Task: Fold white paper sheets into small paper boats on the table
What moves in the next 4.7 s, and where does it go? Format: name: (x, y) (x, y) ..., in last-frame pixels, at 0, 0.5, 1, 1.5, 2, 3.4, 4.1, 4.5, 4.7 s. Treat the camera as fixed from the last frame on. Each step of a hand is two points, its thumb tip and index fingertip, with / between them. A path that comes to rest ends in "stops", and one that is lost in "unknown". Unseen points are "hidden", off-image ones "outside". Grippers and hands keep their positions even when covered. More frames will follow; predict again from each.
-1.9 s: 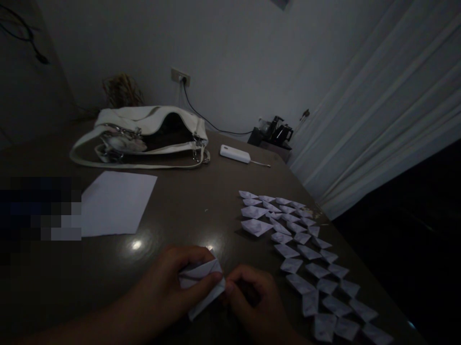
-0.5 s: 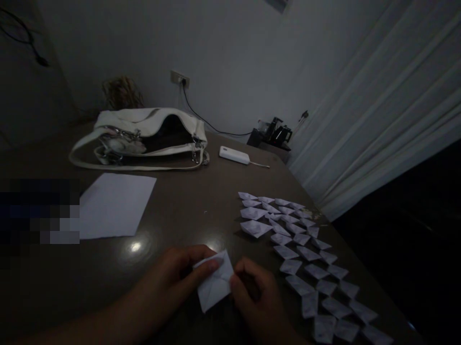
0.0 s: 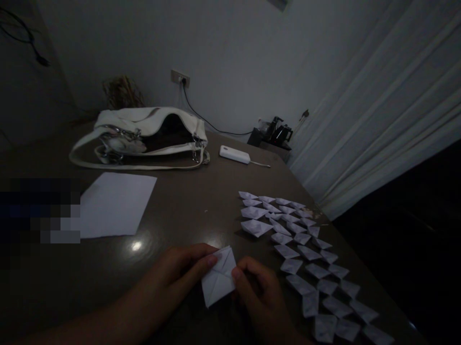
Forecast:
folded white paper: (219, 275) (217, 278) (214, 273) (219, 274) (225, 275) (217, 304) (215, 304) (216, 289) (218, 274)
left hand: (222, 256)/(229, 268) (221, 256)/(219, 278) (223, 255)/(220, 284) (218, 250)/(219, 278) (220, 257)/(211, 306) (222, 290)/(212, 306) (231, 292)/(213, 322) (227, 269)/(224, 306) (225, 256)/(222, 301)
right hand: (231, 268)/(235, 288) (231, 272)/(235, 291) (232, 270)/(233, 296) (238, 269)/(237, 294) (245, 264)/(246, 291) (221, 301)/(217, 305) (225, 290)/(232, 313) (232, 276)/(233, 303) (241, 260)/(238, 286)

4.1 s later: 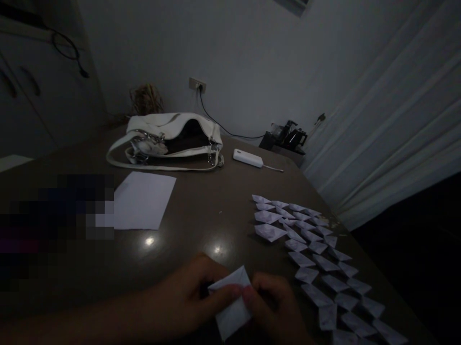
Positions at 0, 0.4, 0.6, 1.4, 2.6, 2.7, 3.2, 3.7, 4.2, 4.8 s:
folded white paper: (232, 301) (233, 287) (235, 273) (233, 276) (232, 268) (232, 269) (233, 271) (233, 273) (235, 275) (233, 280)
left hand: (250, 291)/(230, 319) (245, 268)/(241, 305) (244, 255)/(239, 299) (242, 258)/(234, 296) (238, 255)/(230, 291) (239, 259)/(235, 292) (238, 261)/(234, 288) (240, 258)/(236, 289) (242, 263)/(242, 294) (241, 258)/(236, 305)
right hand: (241, 289)/(247, 313) (249, 276)/(248, 304) (257, 261)/(252, 287) (253, 266)/(253, 283) (255, 264)/(252, 271) (255, 262)/(250, 274) (253, 265)/(252, 279) (250, 269)/(255, 281) (254, 265)/(250, 290) (248, 273)/(245, 303)

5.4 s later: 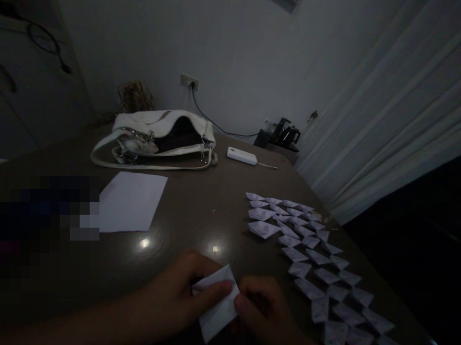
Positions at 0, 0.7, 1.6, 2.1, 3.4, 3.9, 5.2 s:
folded white paper: (218, 300) (231, 286) (231, 263) (231, 264) (232, 264) (231, 267) (230, 285)
left hand: (231, 283)/(221, 298) (237, 261)/(229, 304) (230, 270)/(235, 247) (228, 273)/(240, 240) (228, 269)/(239, 261) (234, 268)/(248, 275) (230, 282)/(224, 303)
right hand: (233, 299)/(234, 321) (240, 275)/(243, 296) (233, 279)/(232, 259) (233, 275)/(232, 255) (244, 259)/(235, 258) (247, 256)/(235, 264) (239, 267)/(230, 272)

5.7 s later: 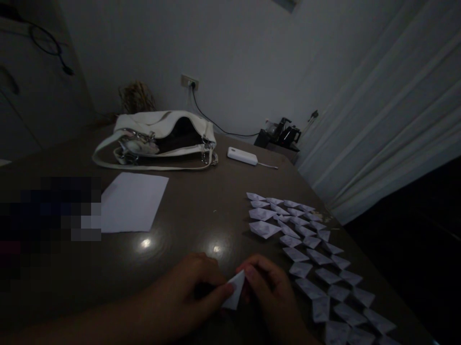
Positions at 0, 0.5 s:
folded white paper: (233, 289) (228, 272)
left hand: (230, 284)/(226, 299) (230, 264)/(226, 290)
right hand: (244, 265)/(238, 278) (229, 284)/(227, 291)

